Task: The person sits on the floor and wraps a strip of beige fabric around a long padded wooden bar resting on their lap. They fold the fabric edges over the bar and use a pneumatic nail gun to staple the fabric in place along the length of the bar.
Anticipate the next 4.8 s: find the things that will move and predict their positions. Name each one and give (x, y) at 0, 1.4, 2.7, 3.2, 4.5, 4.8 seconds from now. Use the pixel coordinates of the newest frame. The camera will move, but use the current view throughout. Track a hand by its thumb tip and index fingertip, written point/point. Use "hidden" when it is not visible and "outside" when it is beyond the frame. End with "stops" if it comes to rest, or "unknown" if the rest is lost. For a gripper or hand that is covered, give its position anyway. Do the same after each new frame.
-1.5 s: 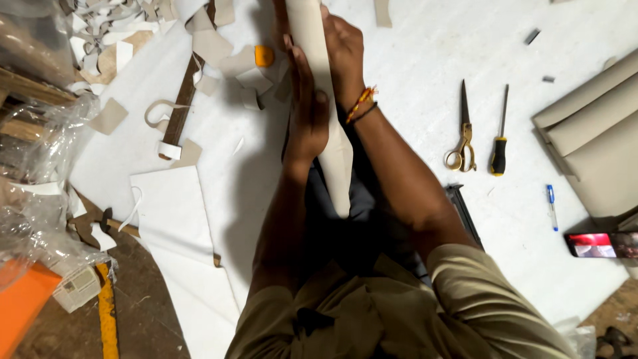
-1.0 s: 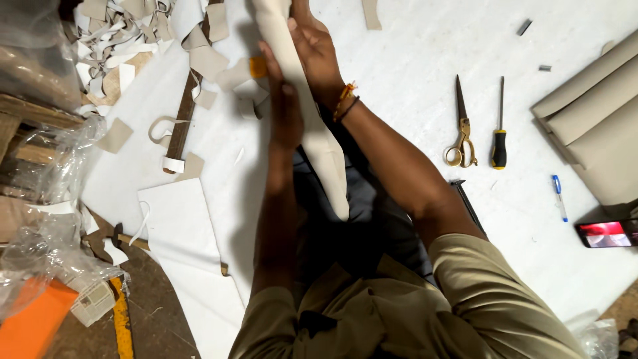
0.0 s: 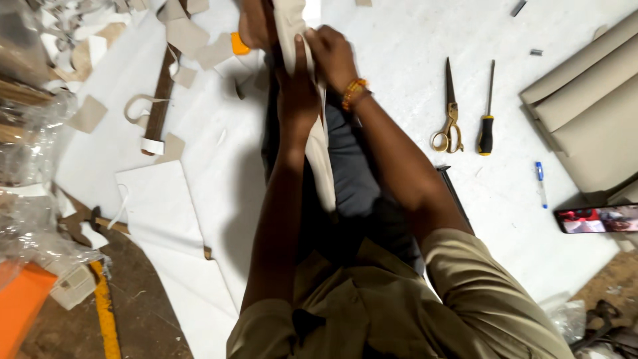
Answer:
wooden bar wrapped in beige fabric: (311, 85) (313, 100) (312, 95) (307, 105) (329, 151) (330, 154)
grey and red pneumatic staple gun: (450, 194) (330, 53) (387, 50) (400, 114) (398, 131) (398, 131)
left hand: (313, 73)/(295, 38) (303, 73)/(291, 50) (306, 68)/(295, 46) (325, 135)/(285, 101) (335, 175)/(321, 124) (332, 178)/(319, 123)
right hand: (307, 29)/(315, 43) (354, 60)/(358, 54) (389, 80)/(404, 53) (381, 131)/(387, 122) (350, 108)/(347, 122) (355, 111)/(353, 122)

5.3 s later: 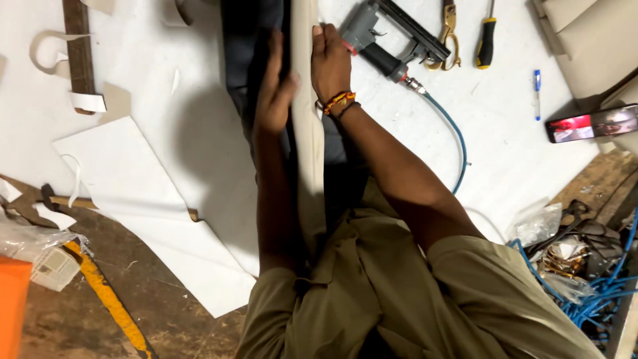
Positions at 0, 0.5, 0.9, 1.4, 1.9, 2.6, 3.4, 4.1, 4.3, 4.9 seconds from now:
wooden bar wrapped in beige fabric: (304, 85) (310, 114) (302, 102) (303, 118) (311, 97) (308, 102) (308, 110) (296, 97) (304, 107) (306, 107)
grey and red pneumatic staple gun: (390, 35) (390, 35) (390, 35) (390, 35) (384, 37) (350, 37) (343, 50) (393, 80) stops
left hand: (293, 77)/(278, 33) (311, 57)/(312, 29) (285, 40)/(284, 14) (298, 64)/(298, 26) (305, 77)/(307, 39) (306, 74)/(306, 41) (305, 75)/(308, 64) (296, 129)/(278, 79) (318, 145)/(291, 90) (323, 137)/(283, 83)
right hand: (317, 26)/(316, 35) (324, 39)/(321, 41) (319, 36)/(317, 33) (303, 41)/(308, 31) (370, 62)/(382, 42) (367, 54)/(366, 39) (364, 72)/(362, 54) (367, 78)/(368, 68) (324, 73)/(321, 73) (319, 48)/(319, 81)

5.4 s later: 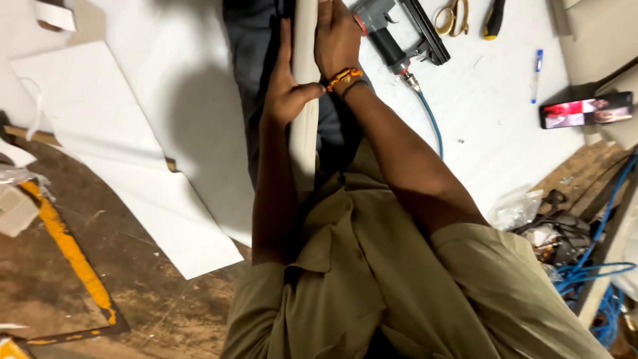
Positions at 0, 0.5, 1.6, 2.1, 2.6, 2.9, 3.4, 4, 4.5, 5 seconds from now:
wooden bar wrapped in beige fabric: (304, 55) (299, 54) (314, 23) (318, 42) (320, 59) (320, 61) (320, 48) (318, 63) (304, 79) (315, 90)
grey and red pneumatic staple gun: (398, 28) (398, 28) (396, 16) (413, 20) (368, 38) (353, 39) (399, 28) (405, 60) stops
left hand: (317, 90)/(287, 18) (307, 77)/(300, 2) (329, 83)/(313, 4) (329, 80)/(316, 11) (326, 77)/(321, 17) (329, 76)/(315, 63) (329, 75)/(320, 10) (318, 120)/(295, 58) (316, 108)/(288, 47) (322, 110)/(293, 51)
right hand: outside/(325, 15) (319, 9)/(320, 24) (372, 26)/(393, 16) (412, 24)/(424, 7) (386, 36)/(389, 24) (382, 58)/(386, 46) (402, 25)/(406, 16) (372, 47)/(372, 43) (327, 23)/(324, 44) unknown

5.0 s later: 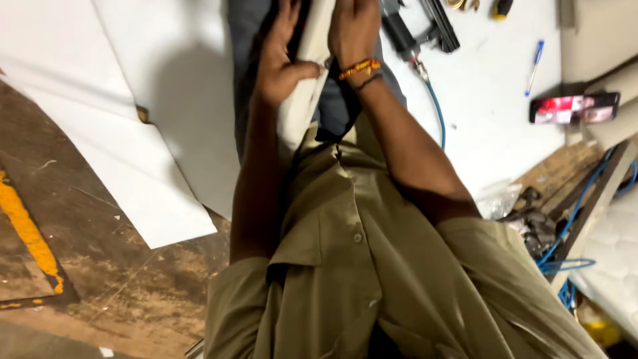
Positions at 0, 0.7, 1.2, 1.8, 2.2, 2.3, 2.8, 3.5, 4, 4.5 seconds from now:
wooden bar wrapped in beige fabric: (314, 45) (319, 30) (298, 30) (289, 25) (288, 8) (287, 7) outside (306, 6) (302, 5) outside
grey and red pneumatic staple gun: (417, 25) (417, 25) (417, 25) (417, 25) (417, 25) (417, 25) outside outside (359, 1) outside
left hand: (319, 70)/outside (321, 64)/outside (299, 58)/outside (295, 47)/outside (305, 66)/outside (312, 73)/outside (319, 68)/outside (316, 68)/outside (321, 61)/(310, 21) (327, 60)/outside

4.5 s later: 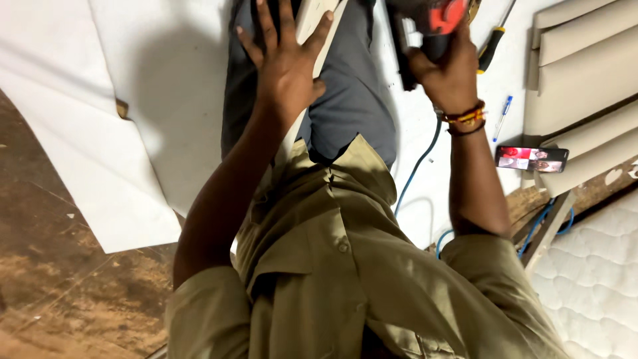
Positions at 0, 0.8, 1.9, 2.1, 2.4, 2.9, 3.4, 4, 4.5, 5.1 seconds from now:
wooden bar wrapped in beige fabric: (316, 25) (319, 35) (311, 40) (317, 34) (319, 35) (317, 43) (314, 38) (309, 51) (317, 59) (312, 66)
grey and red pneumatic staple gun: (426, 28) (409, 62) (409, 62) (409, 62) (406, 57) (405, 57) (355, 74) (435, 59) (415, 82) (416, 93)
left hand: (326, 87)/(326, 16) (310, 96)/(291, 30) (300, 93)/(311, 49) (295, 96)/(314, 48) (300, 93)/(320, 48) (303, 93)/(321, 48) (306, 93)/(318, 66) (299, 103)/(278, 42) (298, 137)/(279, 83) (299, 146)/(286, 82)
right hand: (413, 58)/(427, 33) (327, 56)/(330, 49) (316, 55)/(313, 63) (369, 58)/(368, 58) (383, 71)/(399, 64) (404, 93)/(408, 83) (374, 104)/(376, 85) (417, 90)/(448, 62) (398, 94)/(400, 88) (374, 105)/(372, 97)

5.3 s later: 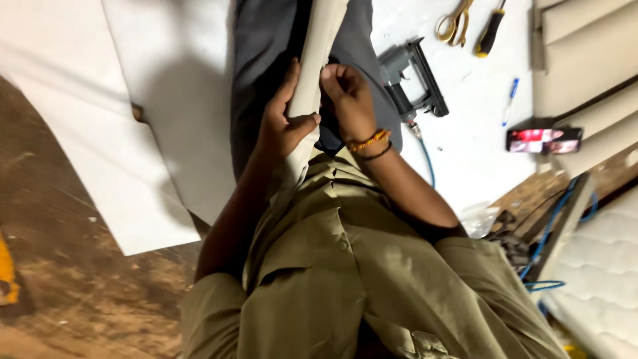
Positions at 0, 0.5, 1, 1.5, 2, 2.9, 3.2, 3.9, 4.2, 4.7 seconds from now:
wooden bar wrapped in beige fabric: (316, 55) (285, 45) (299, 69) (300, 78) (299, 51) (300, 49) (302, 50) (309, 46) (310, 48) (309, 72)
left hand: (314, 118)/(295, 61) (298, 126)/(274, 72) (307, 142)/(286, 94) (259, 132)/(286, 94) (261, 121)/(278, 79) (304, 157)/(273, 87) (307, 153)/(277, 79) (311, 135)/(311, 67) (318, 135)/(305, 64) (285, 116)/(289, 93)
right hand: (326, 71)/(322, 73) (291, 68)/(293, 80) (306, 86)/(309, 96) (316, 121)/(309, 104) (311, 114)/(304, 106) (315, 87)/(318, 115) (321, 89)/(318, 113) (325, 102)/(319, 113) (328, 84)/(323, 90) (324, 80)/(320, 93)

